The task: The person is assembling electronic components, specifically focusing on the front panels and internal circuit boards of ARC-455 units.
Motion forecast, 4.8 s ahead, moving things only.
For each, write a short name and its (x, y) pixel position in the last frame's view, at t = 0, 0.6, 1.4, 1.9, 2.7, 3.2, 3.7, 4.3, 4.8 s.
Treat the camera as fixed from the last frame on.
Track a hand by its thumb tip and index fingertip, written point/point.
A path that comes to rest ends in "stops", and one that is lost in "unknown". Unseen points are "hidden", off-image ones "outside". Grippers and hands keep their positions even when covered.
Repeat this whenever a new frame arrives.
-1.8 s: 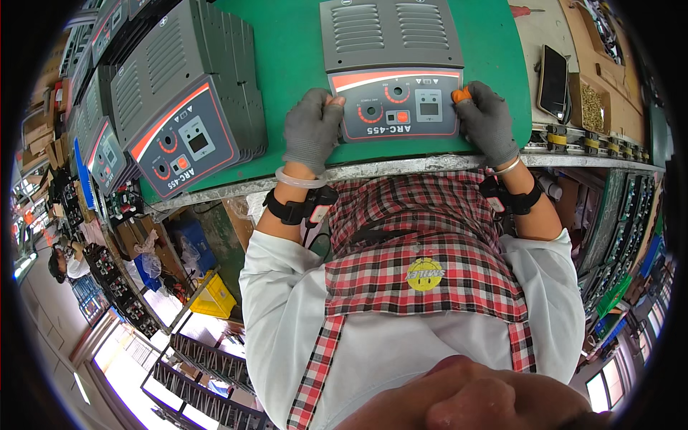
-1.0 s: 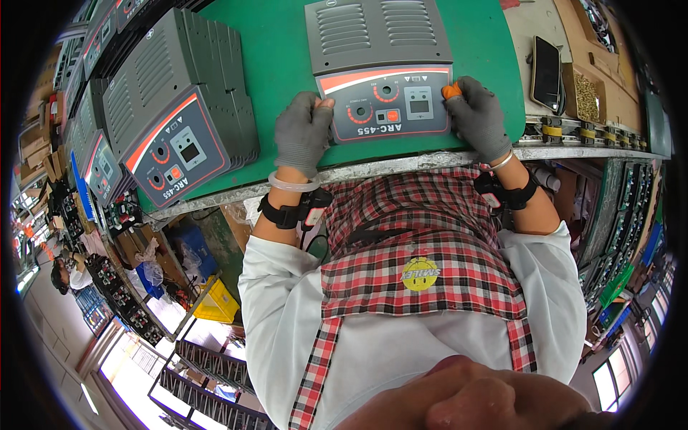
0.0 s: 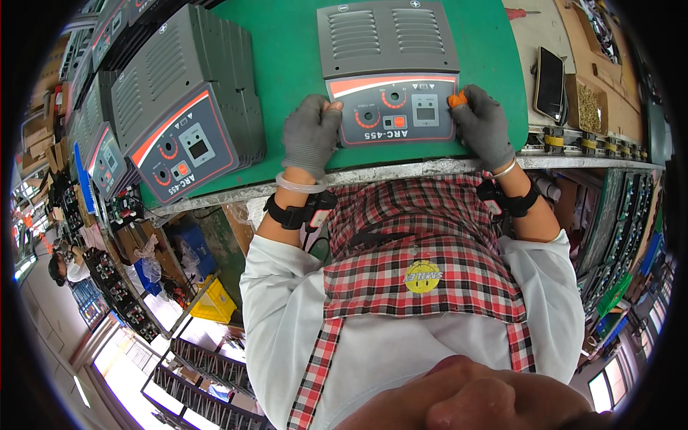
grey ARC-455 front panel: (389, 75) (393, 70) (178, 91) (205, 66) outside outside outside outside outside
stack of grey ARC-455 panels: (188, 106) (188, 106) (188, 106) (211, 76) outside outside outside outside outside
left hand: (338, 107)/(328, 114) (353, 110)/(332, 88) (150, 143)/(154, 129) (191, 131)/(184, 108) outside outside (314, 10)/outside (314, 11)/outside outside
right hand: (454, 106)/(458, 103) (458, 104)/(460, 79) (245, 106)/(252, 57) (273, 71)/(270, 50) outside outside unknown

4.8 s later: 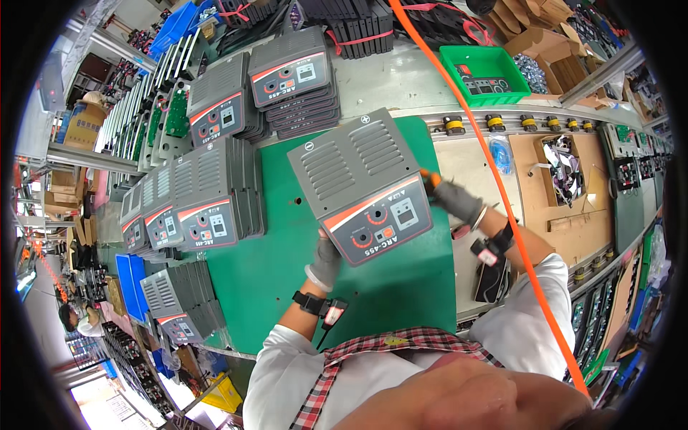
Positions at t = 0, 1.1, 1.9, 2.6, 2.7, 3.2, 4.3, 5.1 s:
grey ARC-455 front panel: (361, 185) (380, 62) (374, 58) stops
stack of grey ARC-455 panels: (361, 188) (383, 72) (376, 70) stops
stack of grey ARC-455 panels: (181, 303) (181, 303) (181, 303) (188, 285) (188, 284) (201, 280) (331, 228) (297, 165)
left hand: (316, 228)/(344, 214) (353, 94)/(350, 93) (345, 189)/(322, 174) (170, 325)/(181, 318) (172, 322)/(181, 312) (192, 311)/(177, 299) (283, 246)/(308, 238) (290, 218)/(303, 212)
right hand: (433, 176)/(420, 174) (434, 73)/(415, 75) (451, 78)/(437, 77) (260, 261)/(261, 265) (239, 266)/(243, 271) (214, 273)/(217, 276) (368, 205)/(351, 209) (341, 132)/(326, 137)

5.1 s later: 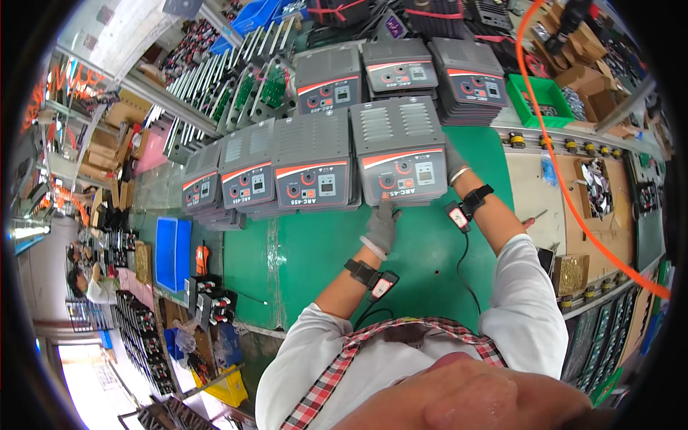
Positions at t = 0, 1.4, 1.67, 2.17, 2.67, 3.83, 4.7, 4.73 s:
stack of grey ARC-455 panels: (398, 150) (413, 162) stops
large dark green pallet board: hidden outside outside outside (525, 427) outside (561, 428) (566, 424)
left hand: (382, 198)/(390, 196) (520, 350)/(517, 351) (537, 385)/(535, 383) (551, 409)/(548, 407) outside/(539, 427) outside unknown
right hand: (438, 129)/(423, 132) (518, 424)/(519, 413) outside/(513, 426) outside (487, 421)/(484, 417) outside outside outside

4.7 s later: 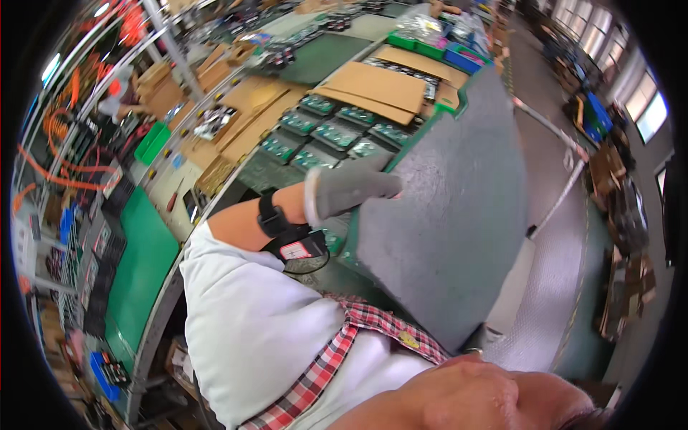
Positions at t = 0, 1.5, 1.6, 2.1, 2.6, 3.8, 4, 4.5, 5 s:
large dark green pallet board: (446, 215) (208, 161) (206, 159) (199, 161) stops
pair of grey panels with circuit boards: (335, 239) (335, 239) (335, 239) (335, 239) (356, 198) (229, 117) (197, 106) (190, 124) (197, 121)
left hand: (400, 196)/(404, 178) (181, 223)/(181, 235) (185, 220)/(179, 226) (212, 196)/(211, 181) (310, 211)/(314, 217) (188, 168)/(199, 174) (166, 193)/(174, 195) (147, 250)/(153, 249) (158, 237)/(166, 239)
right hand: (507, 308)/(497, 302) (270, 104)/(280, 106) (260, 98)/(268, 99) (297, 99)/(305, 90) (398, 207)/(397, 204) (273, 127)/(267, 125) (239, 109)/(237, 107) (204, 120)/(208, 120) (203, 121)/(206, 121)

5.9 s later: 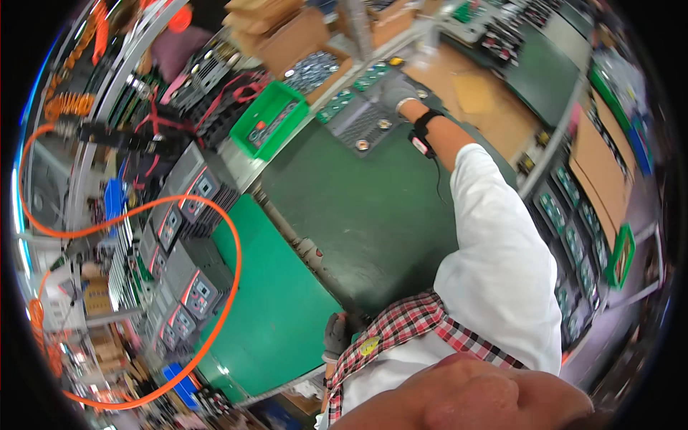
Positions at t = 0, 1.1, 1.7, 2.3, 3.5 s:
overlapping brown cardboard sheets: (597, 172) (597, 172) (593, 171) (613, 173) (371, 314)
single brown cardboard sheet: (614, 134) (614, 134) (612, 136) (619, 114) hidden
left hand: (340, 318)/(349, 318) (557, 165)/(550, 162) (564, 158)/(551, 156) (590, 156)/(587, 155) (328, 302)/(313, 273)
right hand: (385, 96)/(390, 90) (654, 170)/(655, 168) (605, 132)/(605, 131) (638, 140)/(639, 133) unknown

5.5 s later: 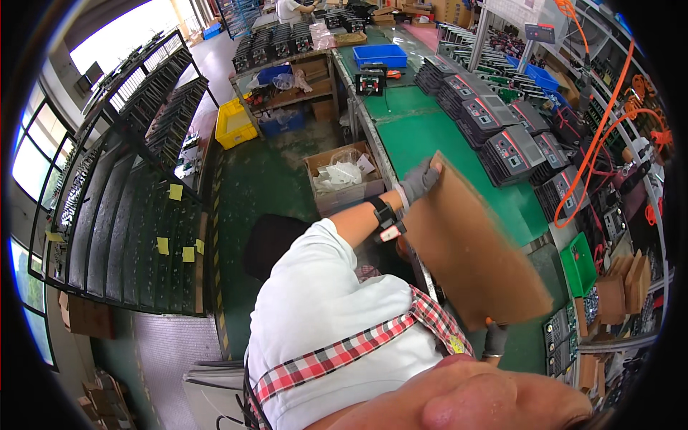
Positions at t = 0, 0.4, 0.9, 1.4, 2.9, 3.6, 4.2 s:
overlapping brown cardboard sheets: (473, 247) (477, 227) (454, 203) (341, 72) (304, 90) (332, 30) (343, 1)
left hand: (439, 168)/(432, 151) (407, 209)/(413, 198) (370, 202)/(381, 187) (303, 113)/(309, 113) (260, 135)/(264, 134) (317, 52)/(320, 52) (338, 20)/(337, 14)
right hand: (493, 320)/(503, 307) (511, 315)/(512, 300) (518, 300)/(512, 286) (484, 254)/(479, 246) (418, 177)/(414, 179) (441, 174)/(440, 176) (434, 183)/(439, 183)

